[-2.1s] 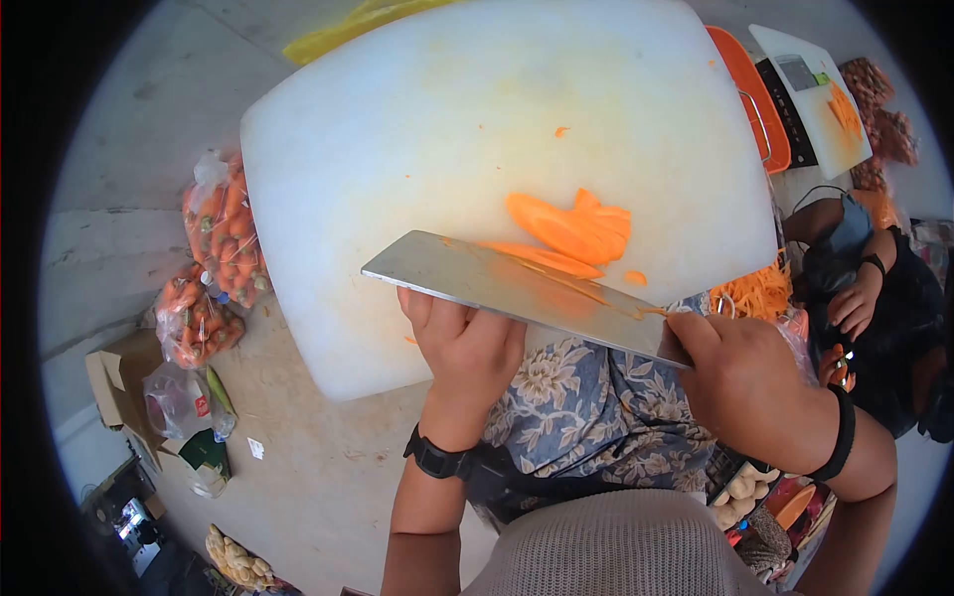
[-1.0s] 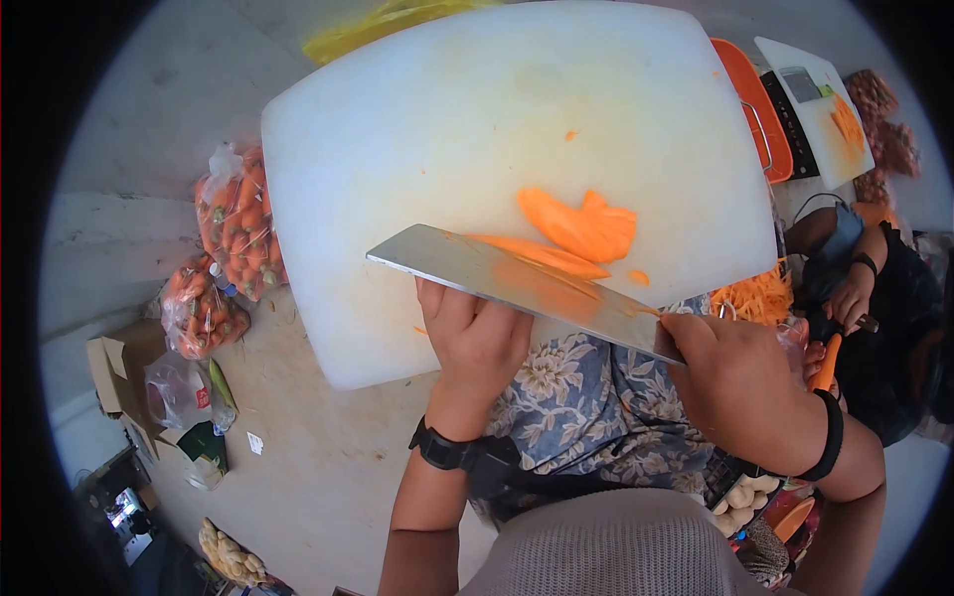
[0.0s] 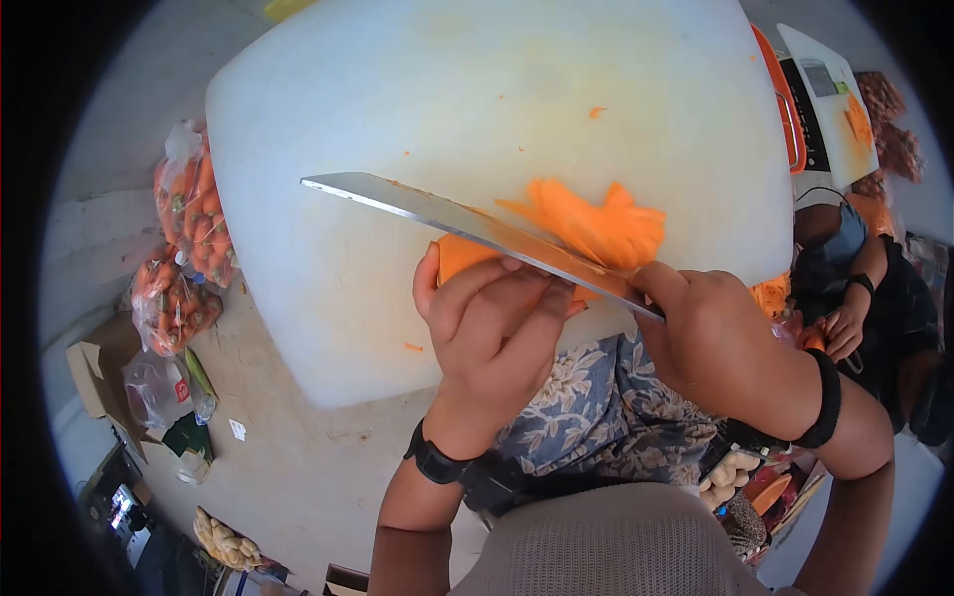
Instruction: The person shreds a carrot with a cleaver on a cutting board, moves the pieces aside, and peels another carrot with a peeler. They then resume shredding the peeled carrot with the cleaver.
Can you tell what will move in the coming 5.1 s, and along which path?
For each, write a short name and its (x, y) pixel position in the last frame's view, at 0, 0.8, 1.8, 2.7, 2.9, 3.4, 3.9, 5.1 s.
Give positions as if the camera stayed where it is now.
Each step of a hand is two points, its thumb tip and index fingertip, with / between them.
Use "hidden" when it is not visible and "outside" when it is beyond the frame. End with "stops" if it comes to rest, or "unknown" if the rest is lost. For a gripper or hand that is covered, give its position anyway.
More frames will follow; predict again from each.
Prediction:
steel cleaver: (489, 234) (569, 300) (527, 270) (514, 247) (496, 226) (473, 227) (528, 234) (754, 147)
peeled carrot: (484, 264) hidden hidden (490, 265) (490, 257) (527, 281) (543, 277) (470, 161)
left hand: (568, 307)/(563, 296) (539, 298)/(548, 273) (543, 292)/(554, 272) (571, 300)/(560, 291) (574, 295)/(556, 290) (551, 304)/(543, 275) (519, 299)/(516, 260) (465, 208)/(402, 121)
right hand: (647, 324)/(652, 305) (717, 392)/(719, 379) (696, 372)/(700, 359) (678, 345)/(681, 326) (655, 321)/(656, 306) (624, 301)/(618, 288) (633, 308)/(637, 299) (769, 240)/(773, 234)

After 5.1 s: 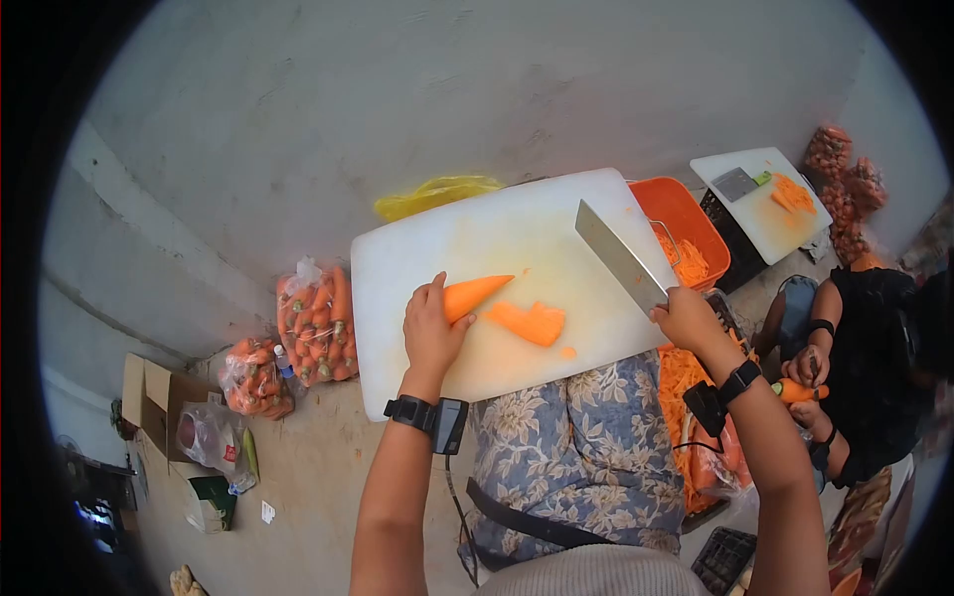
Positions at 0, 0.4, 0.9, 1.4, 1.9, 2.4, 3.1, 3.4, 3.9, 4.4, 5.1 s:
steel cleaver: (623, 261) (628, 258) (615, 263) (614, 265) (612, 270) (608, 272) (551, 328) (554, 324) (559, 359) (549, 359) (540, 359)
peeled carrot: (468, 295) (473, 301) (454, 296) stops
pile of thin carrot slices: (529, 322) (529, 322) (529, 322) (540, 326) (544, 325) (547, 335) (527, 338) (539, 324) stops
left hand: (467, 318)/(441, 275) (473, 324)/(449, 287) (464, 321)/(442, 288) (557, 354)/(550, 298) (565, 333)/(541, 308) (564, 342)/(550, 318) (523, 353)/(531, 331) (522, 353)/(528, 332) (520, 368)/(525, 353) stops
right hand: (655, 312)/(665, 310) (654, 313)/(667, 314) (650, 312)/(664, 314) (648, 314)/(663, 315) (648, 319)/(663, 321) (647, 319)/(662, 321) (620, 352)/(621, 342) (627, 351)/(615, 329) (652, 373)/(628, 337) (642, 364)/(618, 337) (635, 365)/(613, 339)

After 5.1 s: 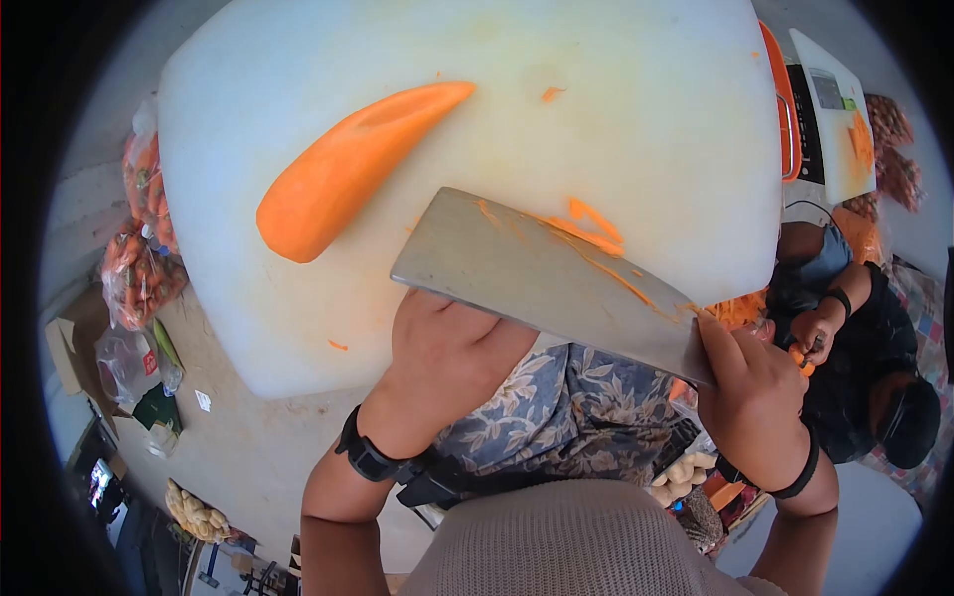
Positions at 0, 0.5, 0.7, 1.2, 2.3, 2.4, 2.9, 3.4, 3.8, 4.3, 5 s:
steel cleaver: (549, 280) (549, 281) (542, 273) (559, 275) (526, 258) (515, 253) (537, 243) (557, 268) (519, 227) (575, 276) (556, 244)
left hand: (510, 323)/(531, 302) (509, 327)/(532, 300) (511, 320)/(535, 294) (516, 311)/(541, 283) (516, 302)/(539, 276) (523, 298)/(543, 273) (536, 294)/(550, 276) (529, 291)/(539, 278) (537, 296)/(546, 285) stops
right hand: (716, 369)/(706, 317) (723, 378)/(713, 331) (711, 364)/(705, 332) (719, 385)/(719, 357) (679, 356)/(687, 346) (670, 349)/(678, 346) (679, 358)/(686, 355) (693, 380)/(697, 373) (636, 327)/(660, 328) (668, 380)/(684, 373) (661, 354)/(680, 352)

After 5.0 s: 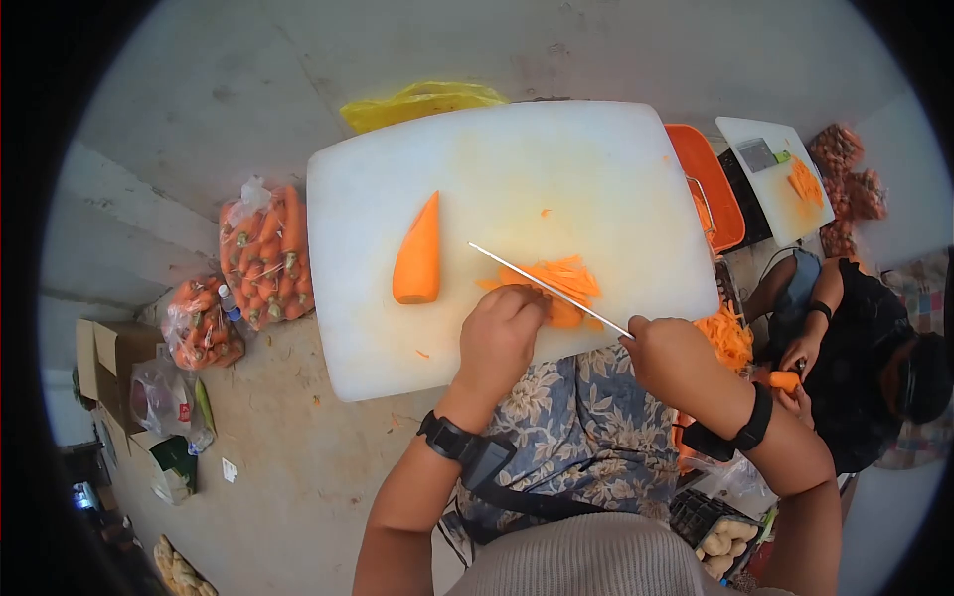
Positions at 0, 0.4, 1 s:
steel cleaver: (552, 289) (546, 265) (533, 265)
right hand: (628, 347)/(642, 346) (614, 334)/(633, 340) (601, 327)/(614, 329)

